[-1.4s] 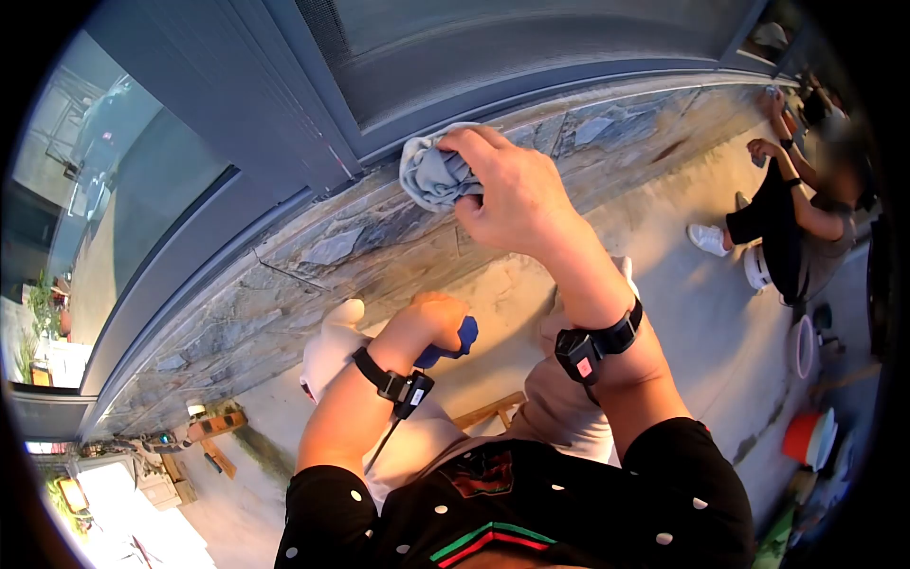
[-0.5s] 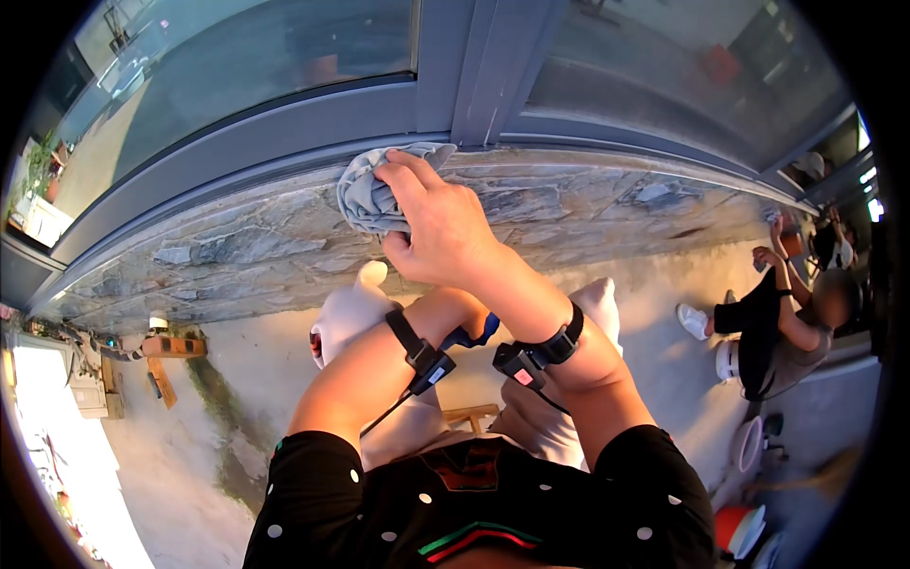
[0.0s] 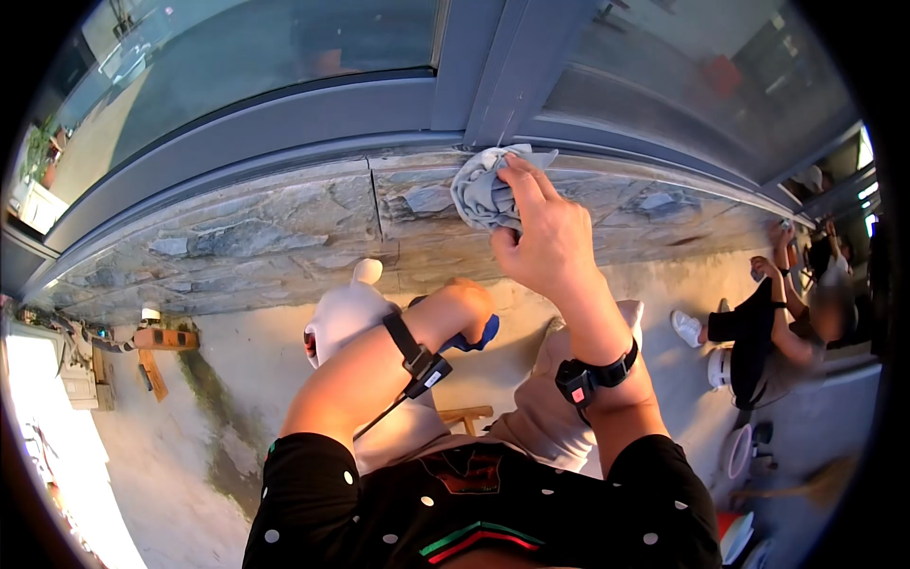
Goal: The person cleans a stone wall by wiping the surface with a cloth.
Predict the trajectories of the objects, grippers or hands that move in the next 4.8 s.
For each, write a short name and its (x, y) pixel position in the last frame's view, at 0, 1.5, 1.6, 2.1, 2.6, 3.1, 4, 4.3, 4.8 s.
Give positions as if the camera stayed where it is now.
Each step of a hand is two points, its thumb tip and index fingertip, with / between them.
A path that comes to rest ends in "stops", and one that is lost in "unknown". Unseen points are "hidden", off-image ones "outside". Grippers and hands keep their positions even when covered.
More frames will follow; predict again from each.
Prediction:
light gray cloth: (489, 188) (370, 160) (361, 161) (279, 179) (191, 193) (416, 155) (319, 188) (484, 213) (464, 213)
dark blue cloth: (479, 333) (490, 332) (490, 331) (460, 344) (466, 337) (472, 330) (467, 326) (473, 328) (493, 295)
left hand: (467, 333)/(473, 323) (473, 334)/(480, 319) (472, 334)/(480, 319) (511, 317)/(521, 299) (500, 329)/(517, 313) (455, 332)/(457, 318) (466, 325)/(471, 310) (462, 338)/(463, 323) (510, 285)/(506, 266)
right hand: (514, 228)/(509, 177) (399, 179)/(390, 132) (385, 181)/(377, 134) (299, 198)/(288, 153) (222, 205)/(218, 193) (434, 154)/(447, 125) (358, 219)/(315, 194) (502, 238)/(482, 225) (480, 239)/(473, 221)

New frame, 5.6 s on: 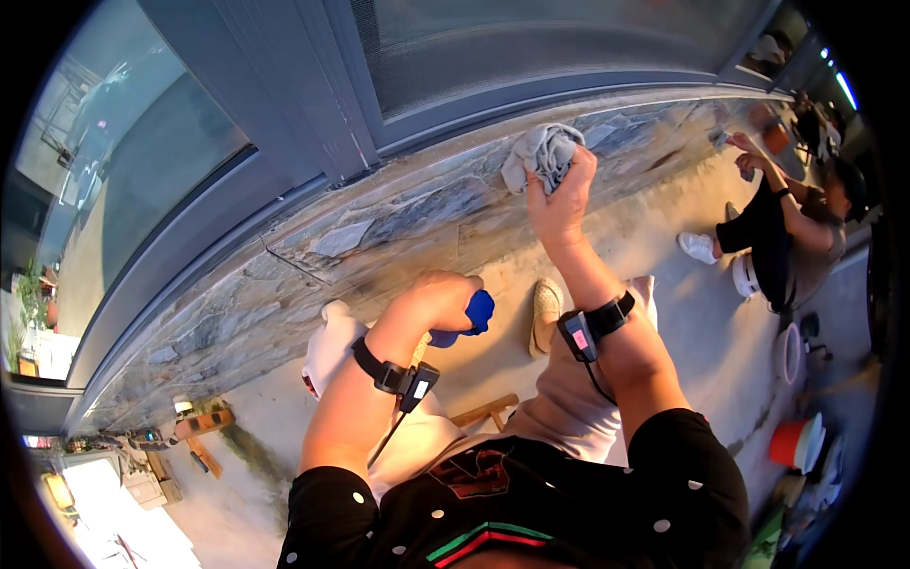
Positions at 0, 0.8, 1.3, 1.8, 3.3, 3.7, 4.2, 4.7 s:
light gray cloth: (542, 158) (570, 146) (397, 219) (555, 158) (419, 231) (522, 191) (475, 204) (429, 200)
dark blue cloth: (472, 314) (470, 320) (460, 330) (462, 323) (468, 323) (464, 316) (479, 315) (474, 317)
right hand: (531, 172)/(561, 144) (555, 164)/(587, 135) (401, 250)/(393, 238) (555, 180)/(572, 147) (421, 260)/(418, 253) (529, 207)/(521, 198) (485, 219)/(477, 203) (443, 226)/(433, 216)

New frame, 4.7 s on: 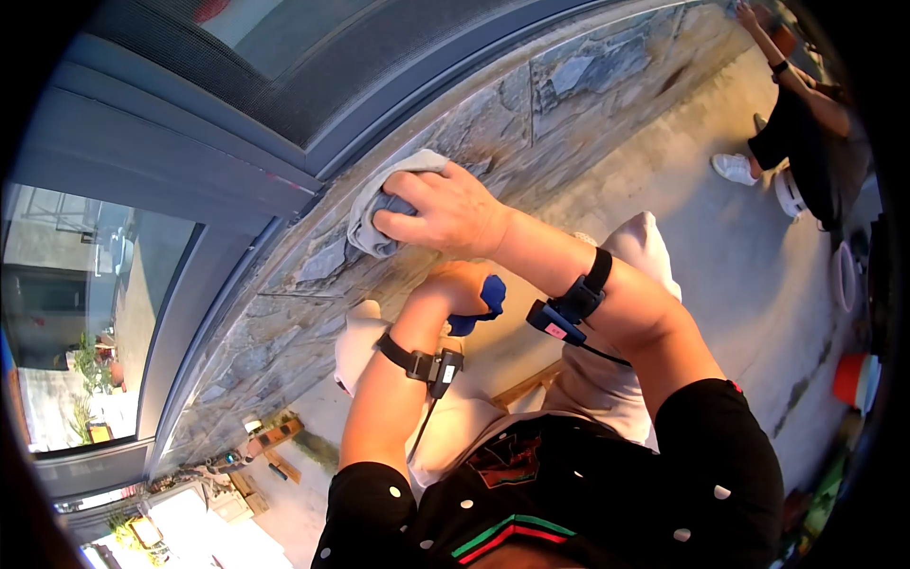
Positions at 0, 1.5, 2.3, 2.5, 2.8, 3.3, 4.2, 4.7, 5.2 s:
light gray cloth: (381, 208) (459, 122) (521, 106) (495, 69) (413, 75) (441, 65) (342, 136) (377, 109) (594, 1)
left hand: (494, 303)/(489, 286) (477, 317)/(471, 293) (479, 311)/(471, 292) (483, 317)/(477, 297) (483, 317)/(478, 294) (485, 311)/(481, 287) (481, 311)/(485, 287) (486, 315)/(480, 291) (497, 313)/(494, 291)
right hand: (405, 228)/(389, 223) (472, 146)/(464, 110) (532, 128)/(524, 99) (503, 84)/(509, 37) (428, 93)/(418, 47) (458, 84)/(455, 35) (378, 157)/(356, 121) (414, 124)/(382, 84) outside

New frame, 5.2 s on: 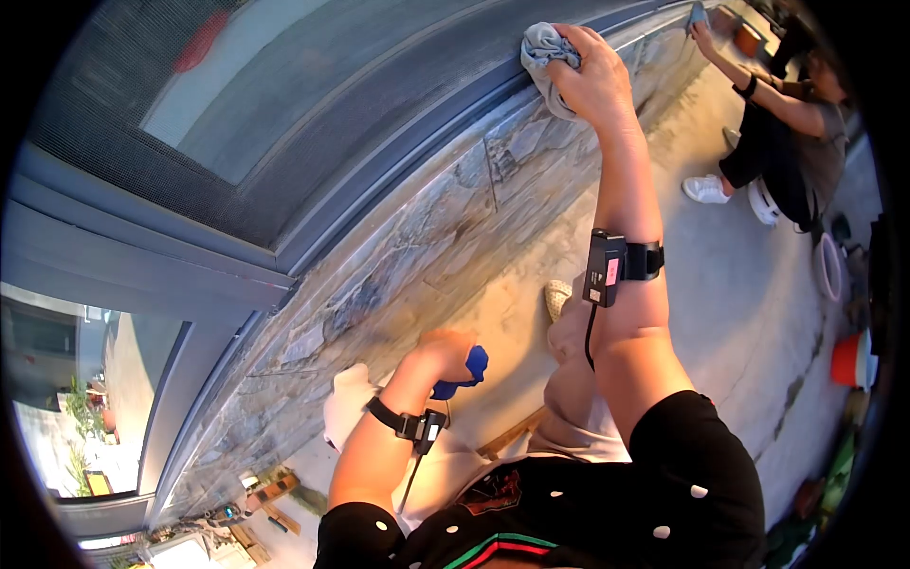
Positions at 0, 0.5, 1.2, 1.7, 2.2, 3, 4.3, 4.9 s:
light gray cloth: (547, 61) (402, 158) (535, 73) (548, 60) (606, 51) (589, 96) (506, 184) (577, 143)
dark blue cloth: (469, 368) (478, 365) (472, 368) (487, 358) (485, 361) (484, 362) (432, 331) (435, 326)
left hand: (473, 377)/(470, 355) (486, 376)/(478, 353) (479, 378)/(475, 353) (493, 371)/(488, 345) (489, 371)/(483, 347) (490, 375)/(483, 346) (442, 335)/(424, 296) (440, 332)/(425, 290)
right hand: (554, 58)/(553, 28) (433, 177)/(408, 136) (539, 81)/(545, 42) (560, 81)/(558, 39) (604, 61)/(616, 35) (583, 100)/(606, 98) (507, 206)/(524, 167) (572, 153)/(594, 133)

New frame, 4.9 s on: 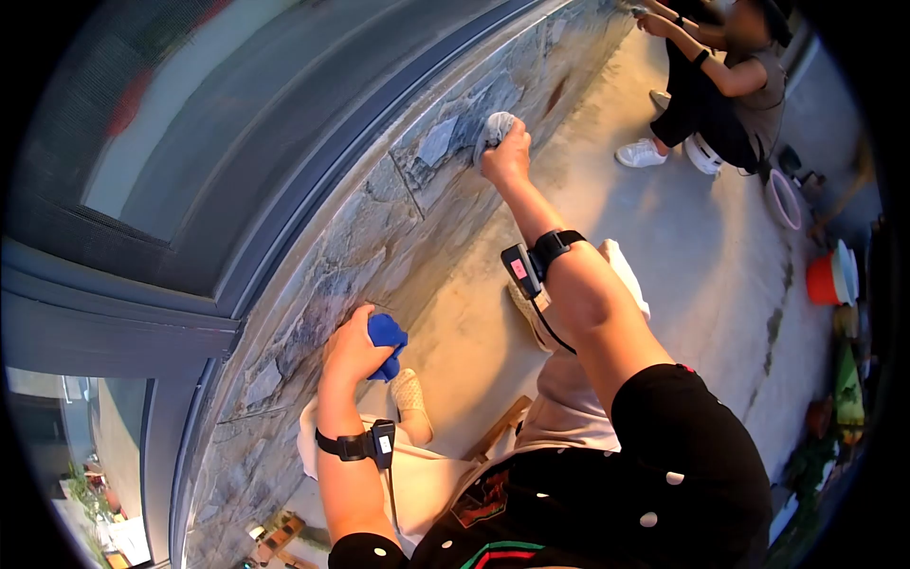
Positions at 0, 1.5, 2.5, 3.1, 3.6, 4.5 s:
light gray cloth: (493, 135) (332, 280) (407, 183) (476, 143) (481, 90) (444, 156)
dark blue cloth: (385, 341) (411, 372) (409, 375) (416, 373) (426, 366) (436, 368)
left hand: (391, 347)/(369, 308) (415, 374)/(404, 366) (423, 383)/(406, 371) (425, 384)/(408, 365) (436, 376)/(422, 357) (445, 379)/(431, 353)
right hand: (490, 146)/(509, 122) (350, 309)/(318, 303) (413, 202)/(420, 149) (470, 146)/(488, 135) (475, 99)/(492, 67) (438, 181)/(458, 140)

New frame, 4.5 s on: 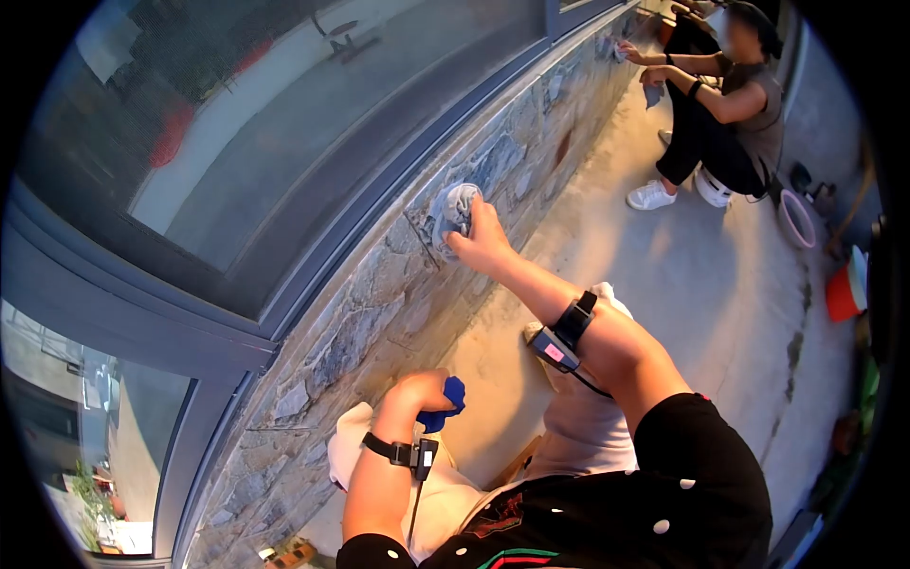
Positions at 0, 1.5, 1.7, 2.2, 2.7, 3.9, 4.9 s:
light gray cloth: (454, 213) (482, 164) (499, 159) (468, 227) (459, 209) (487, 179) (470, 188)
right hand: (448, 236)/(465, 199) (480, 181)/(492, 141) (494, 171)/(508, 139) (467, 231)/(474, 225) (465, 215)/(471, 194) (491, 184)/(502, 160) (472, 198)/(482, 169)

